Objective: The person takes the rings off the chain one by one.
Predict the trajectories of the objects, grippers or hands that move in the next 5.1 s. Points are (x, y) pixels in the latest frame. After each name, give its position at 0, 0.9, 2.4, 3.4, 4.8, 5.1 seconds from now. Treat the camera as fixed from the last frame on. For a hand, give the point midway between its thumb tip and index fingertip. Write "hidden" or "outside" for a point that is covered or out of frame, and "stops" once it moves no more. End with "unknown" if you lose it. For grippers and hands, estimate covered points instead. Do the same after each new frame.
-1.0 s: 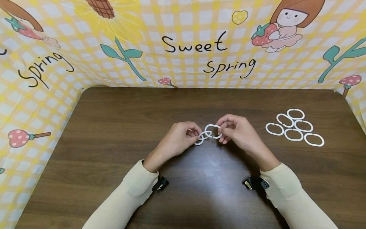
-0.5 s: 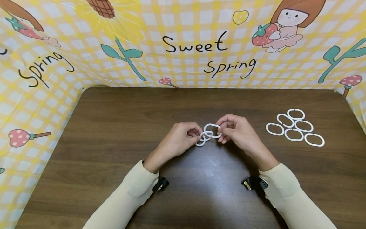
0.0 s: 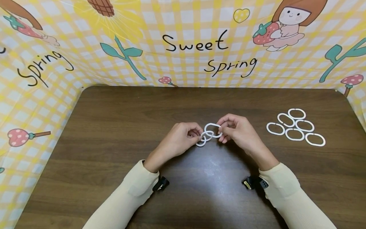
white plastic oval ring: (213, 130) (215, 130) (281, 119) (316, 118) stops
right hand: (212, 127) (214, 127) (279, 114) (315, 114) (311, 112) (290, 110)

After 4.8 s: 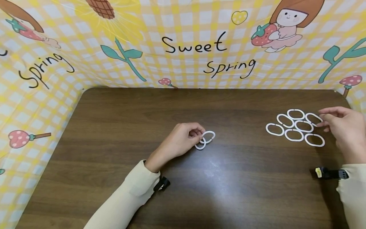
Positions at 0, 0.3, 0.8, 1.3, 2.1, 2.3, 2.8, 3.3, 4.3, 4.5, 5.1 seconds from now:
white plastic oval ring: (200, 144) (200, 144) (199, 144) (200, 144) (202, 143) (202, 144) (203, 142) (203, 142) (205, 140) (206, 140) (207, 138)
right hand: (310, 113) (289, 110) (244, 120) (218, 129) (207, 134) (207, 134) (207, 134) (208, 133) stops

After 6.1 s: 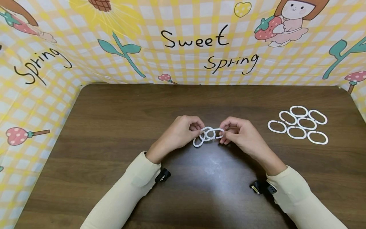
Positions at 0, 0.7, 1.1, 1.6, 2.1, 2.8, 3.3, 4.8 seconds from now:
white plastic oval ring: (215, 134) (217, 134) (218, 136) (215, 135) (214, 135) (214, 137) (215, 137) (224, 136)
right hand: (214, 132) (214, 133) (215, 135) (215, 136) (212, 137) (213, 139) (214, 141) (222, 137)

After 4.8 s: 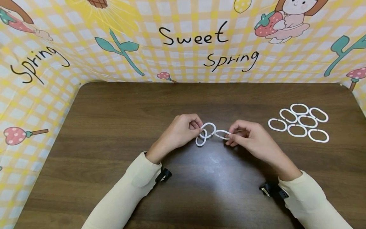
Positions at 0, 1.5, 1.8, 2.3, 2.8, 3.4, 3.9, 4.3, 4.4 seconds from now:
white plastic oval ring: (224, 135) (301, 142) (312, 146) stops
right hand: (222, 136) (297, 137) (308, 139) (309, 141) (309, 140) (307, 136) (272, 130) (244, 129) (237, 129)

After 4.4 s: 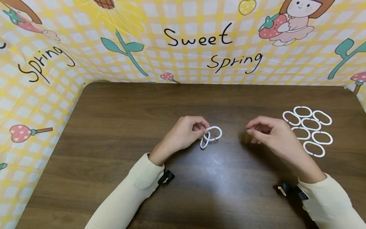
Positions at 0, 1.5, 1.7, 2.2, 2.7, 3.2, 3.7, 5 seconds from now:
white plastic oval ring: (213, 134) (215, 135) (215, 135) (216, 134) (218, 135) (221, 133) (220, 132) (218, 132)
white plastic oval ring: (205, 141) (209, 142) (209, 142) (211, 142) (214, 142) (215, 139) (215, 140) (216, 142)
right hand: (240, 130) (211, 131) (212, 131) (212, 130) (215, 130) (220, 130) (219, 129) (216, 129)

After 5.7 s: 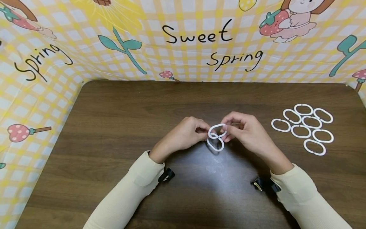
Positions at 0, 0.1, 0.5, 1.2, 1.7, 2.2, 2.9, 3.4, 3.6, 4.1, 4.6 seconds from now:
white plastic oval ring: (217, 131) (218, 130) (226, 129) (269, 130) (289, 137) (293, 141) (292, 144) stops
white plastic oval ring: (215, 142) (216, 142) (213, 141) (210, 140) (210, 140) (211, 141) (211, 141) (212, 141) (214, 142) (236, 135) (257, 136)
left hand: (205, 134) (206, 134) (204, 134) (200, 134) (200, 134) (201, 135) (201, 135) (203, 135) (205, 136) (227, 129) (246, 131)
right hand: (215, 127) (216, 127) (223, 125) (265, 126) (285, 133) (288, 137) (287, 138) (288, 139) (289, 138) (285, 135) (285, 132)

